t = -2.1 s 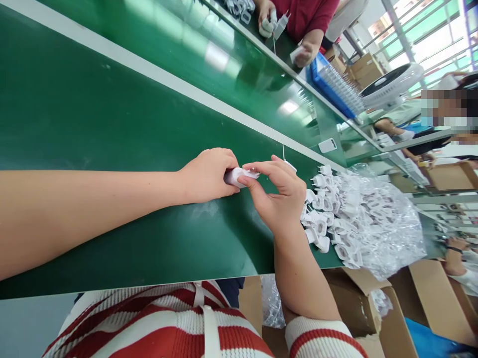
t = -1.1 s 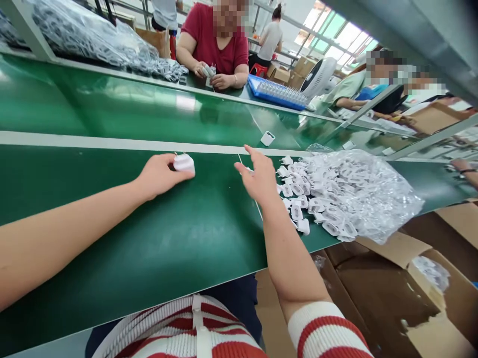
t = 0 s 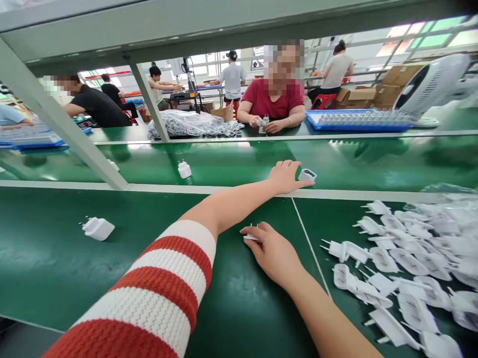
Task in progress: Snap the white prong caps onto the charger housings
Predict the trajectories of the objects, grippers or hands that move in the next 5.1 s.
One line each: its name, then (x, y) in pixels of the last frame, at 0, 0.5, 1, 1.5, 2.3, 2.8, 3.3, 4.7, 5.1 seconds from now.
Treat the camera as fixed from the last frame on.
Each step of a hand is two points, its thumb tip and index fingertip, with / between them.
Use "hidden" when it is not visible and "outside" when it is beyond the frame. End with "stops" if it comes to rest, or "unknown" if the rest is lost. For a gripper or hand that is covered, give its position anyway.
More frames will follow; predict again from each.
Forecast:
white charger housing: (307, 177) (273, 193) (233, 212) (229, 241) (216, 245) (212, 246) (218, 244) (174, 176) (174, 176)
white prong cap: (251, 237) (253, 234) (263, 224) (241, 231) (215, 241) (211, 243) (225, 238) (174, 168) hidden
left hand: (311, 182)/(300, 166) (302, 176)/(295, 167) (240, 218)/(235, 192) (245, 249)/(244, 238) (245, 253)/(243, 244) (246, 252)/(241, 247) (245, 251)/(244, 242) (241, 210)/(233, 212) (250, 231)/(243, 236)
right hand: (249, 237)/(240, 233) (242, 241)/(241, 233) (258, 216)/(259, 208) (253, 221)/(260, 216) (239, 237)/(235, 233) (243, 237)/(233, 237) (240, 239)/(231, 227) (242, 238)/(241, 228) (355, 292)/(392, 270)

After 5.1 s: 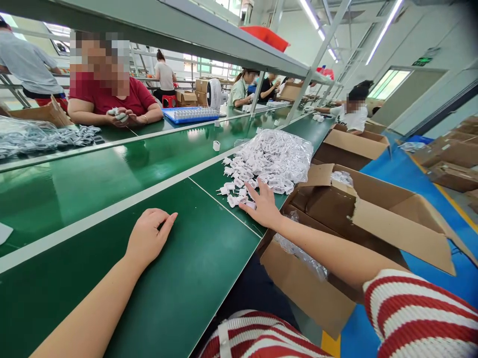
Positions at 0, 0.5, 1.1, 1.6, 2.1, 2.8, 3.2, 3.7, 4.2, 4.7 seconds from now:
white charger housing: (217, 145) (217, 145) (217, 145) (217, 145) (217, 145) (217, 145) (217, 145) (217, 145) (167, 187) (168, 246)
pile of white prong caps: (240, 185) (235, 182) (234, 182) (234, 188) (234, 187) (234, 187) (230, 186) (232, 188) (238, 186) (240, 184)
left hand: (177, 217)/(173, 227) (173, 214)/(172, 226) (172, 211)/(171, 225) (173, 211)/(172, 218) (172, 211)/(172, 220) (172, 214)/(171, 221) (171, 215)/(166, 217) (176, 173)/(157, 171) (159, 189)/(153, 192) (171, 247)/(160, 244)
right hand: (240, 205)/(244, 186) (253, 162)/(258, 157) (242, 168)/(245, 164) (254, 157)/(257, 155) unknown

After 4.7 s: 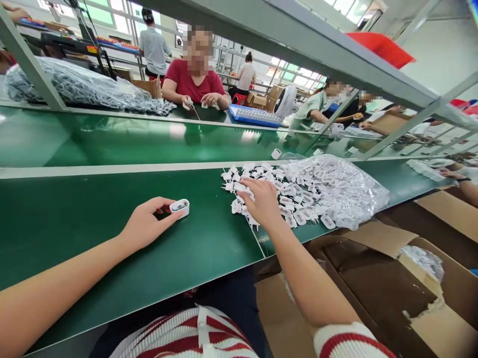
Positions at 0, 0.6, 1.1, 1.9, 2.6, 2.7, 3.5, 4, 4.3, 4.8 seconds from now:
white charger housing: (179, 208) (158, 199) (160, 201) (159, 210) (173, 212) (176, 211) (144, 167) (130, 149) stops
white prong cap: hidden (196, 195) (195, 196) (188, 208) (187, 208) (185, 208) (147, 166) (125, 142) stops
white charger housing: (276, 153) (276, 153) (276, 153) (276, 153) (276, 153) (276, 153) (276, 153) (217, 153) (183, 171) (191, 210)
left hand: (182, 213)/(176, 208) (183, 219)/(181, 211) (182, 218)/(182, 211) (184, 218)/(182, 213) (186, 218)/(182, 211) (186, 217)/(182, 211) (182, 144)/(166, 137) (227, 154)/(222, 150) (196, 167)/(194, 157) (196, 210)/(190, 201)
right hand: (240, 195)/(241, 186) (193, 198)/(191, 186) (186, 195)/(193, 195) (179, 209)/(179, 206) (179, 211)/(178, 208) (178, 211)/(177, 204) (204, 196)/(204, 190) (192, 195)/(200, 202) (203, 182)/(204, 186) (196, 182)/(198, 186)

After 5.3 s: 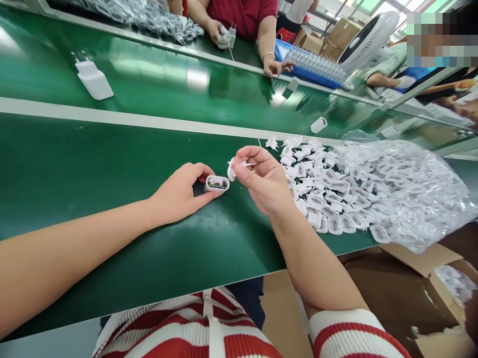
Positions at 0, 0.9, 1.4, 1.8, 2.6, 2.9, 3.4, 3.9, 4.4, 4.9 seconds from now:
white charger housing: (217, 184) (210, 187) (209, 187) (209, 188) (210, 175) (204, 178) (217, 175) (220, 173) (222, 179) (243, 179)
white prong cap: (235, 168) (209, 183) (209, 184) (209, 187) (209, 162) (206, 169) (217, 153) (220, 146) (225, 150) (254, 138)
left hand: (222, 193)/(214, 182) (220, 193)/(216, 185) (220, 193)/(214, 186) (220, 194)/(215, 186) (203, 164)/(220, 165) (195, 162)/(217, 172) (208, 161)/(217, 178) (207, 153)/(227, 171) (208, 160)/(219, 174) (217, 196)/(235, 153)
right hand: (237, 164)/(240, 153) (220, 179)/(215, 176) (224, 180)/(214, 179) (225, 179)/(216, 178) (220, 181)/(222, 166) (218, 184)/(221, 170) (224, 176)/(223, 163) (212, 188)/(222, 155) (213, 192)/(222, 165) (225, 202)/(241, 161)

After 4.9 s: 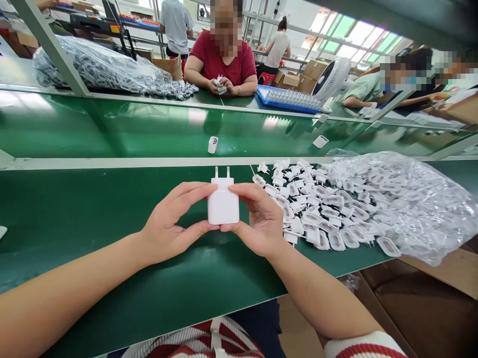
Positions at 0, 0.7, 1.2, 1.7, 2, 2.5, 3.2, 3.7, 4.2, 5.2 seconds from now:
white charger housing: (223, 208) (222, 207) (153, 135) (135, 136) (135, 136) (135, 136) (135, 136) (135, 136) (135, 136) hidden
white prong cap: (223, 184) (222, 187) (152, 127) (130, 127) (130, 127) (130, 127) (130, 127) (130, 127) hidden hidden
white charger housing: (213, 144) (213, 144) (213, 144) (181, 139) (208, 178) (203, 205) (196, 208) (201, 206) (200, 206) (192, 210)
white prong cap: hidden hidden (267, 177) (259, 183) (257, 187) (229, 203) (205, 208) (205, 202) (170, 207) (180, 211)
left hand: (213, 222)/(221, 188) (218, 211)/(213, 182) (156, 139)/(147, 138) (178, 144)/(169, 140) (200, 178)/(194, 171) (210, 213)/(209, 204) (213, 214)/(214, 205) (221, 222)/(201, 181) (209, 212)/(204, 204) (208, 211)/(201, 207)
right hand: (217, 226)/(228, 192) (216, 218)/(237, 186) (255, 189)/(257, 175) (249, 189)/(244, 177) (249, 187)/(241, 181) (228, 190)/(227, 190) (218, 207)/(214, 200) (217, 198)/(221, 193) (204, 192)/(207, 187) (206, 200)/(200, 201)

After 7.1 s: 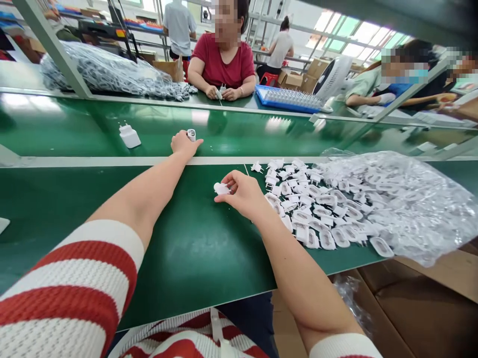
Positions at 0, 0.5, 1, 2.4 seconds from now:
white charger housing: (191, 135) (204, 198) (198, 201) (198, 201)
white prong cap: (222, 189) (214, 186) (202, 196) (199, 195)
left hand: (200, 140)/(189, 134) (210, 204)/(211, 189) (209, 206)/(203, 201) (209, 204)/(200, 203)
right hand: (214, 199)/(221, 186) (211, 187)/(217, 182) (206, 194)/(203, 190) (205, 193)/(204, 190)

